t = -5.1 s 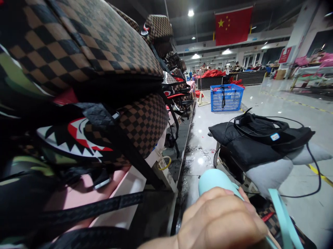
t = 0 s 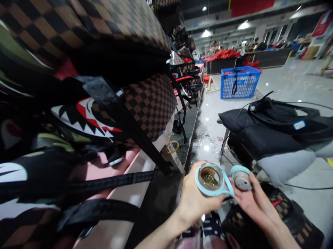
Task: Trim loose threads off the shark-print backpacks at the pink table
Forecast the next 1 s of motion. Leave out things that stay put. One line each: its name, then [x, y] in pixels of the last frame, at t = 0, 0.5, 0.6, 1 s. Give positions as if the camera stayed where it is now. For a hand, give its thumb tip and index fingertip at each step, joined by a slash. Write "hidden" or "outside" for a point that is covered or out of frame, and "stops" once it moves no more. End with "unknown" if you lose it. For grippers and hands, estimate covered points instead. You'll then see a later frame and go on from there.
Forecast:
light blue bottle lid: [241, 178] [220, 169] [218, 170] [214, 181]
left hand: [223, 192]/[212, 167] [228, 192]/[217, 170] [227, 191]/[216, 168] [218, 200]/[214, 181]
right hand: [243, 173]/[234, 174] [213, 180]/[216, 160] [214, 186]/[215, 160] [211, 192]/[208, 169]

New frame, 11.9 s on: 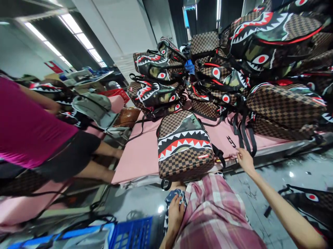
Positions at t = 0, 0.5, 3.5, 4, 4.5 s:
checkered shark-print backpack: [184, 145] [184, 145] [182, 173] [181, 176] [185, 178]
left hand: [182, 204]/[182, 198] [180, 206]/[182, 200] [142, 167]/[141, 162] [149, 186]/[151, 187] [174, 158]/[176, 159]
right hand: [238, 154]/[235, 150] [229, 143]/[230, 141] unknown

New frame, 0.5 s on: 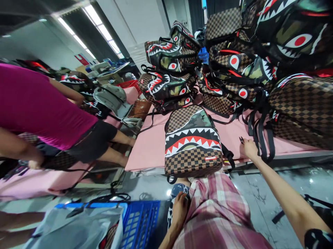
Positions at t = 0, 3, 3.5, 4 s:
checkered shark-print backpack: [193, 141] [188, 171] [186, 175] [190, 175]
left hand: [184, 200]/[186, 195] [149, 160]/[149, 154] [152, 183]/[154, 184] [180, 155]/[182, 156]

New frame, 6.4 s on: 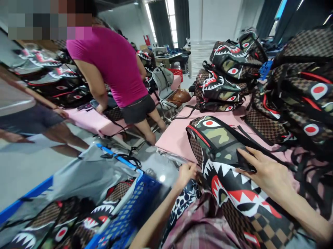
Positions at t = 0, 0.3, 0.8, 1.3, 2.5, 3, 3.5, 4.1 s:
checkered shark-print backpack: [237, 183] [231, 181] [223, 171] [228, 182] [227, 179] [228, 184] [248, 184] [242, 200]
black thread snips: [250, 166] [248, 166] [252, 163] [272, 183] [201, 198] [218, 197] [232, 203] [256, 213]
left hand: [195, 158]/[197, 166] [213, 153]/[213, 152] [185, 114]/[181, 118] [201, 149]/[201, 154] [197, 144]/[198, 144] [203, 163]/[198, 166] [257, 174]/[261, 175] [239, 196]/[247, 165]
right hand: [237, 167]/[238, 150] [238, 165]/[234, 149] [242, 164]/[247, 169] [262, 182]/[262, 183] [207, 198]/[193, 192] [216, 197]/[211, 195] unknown

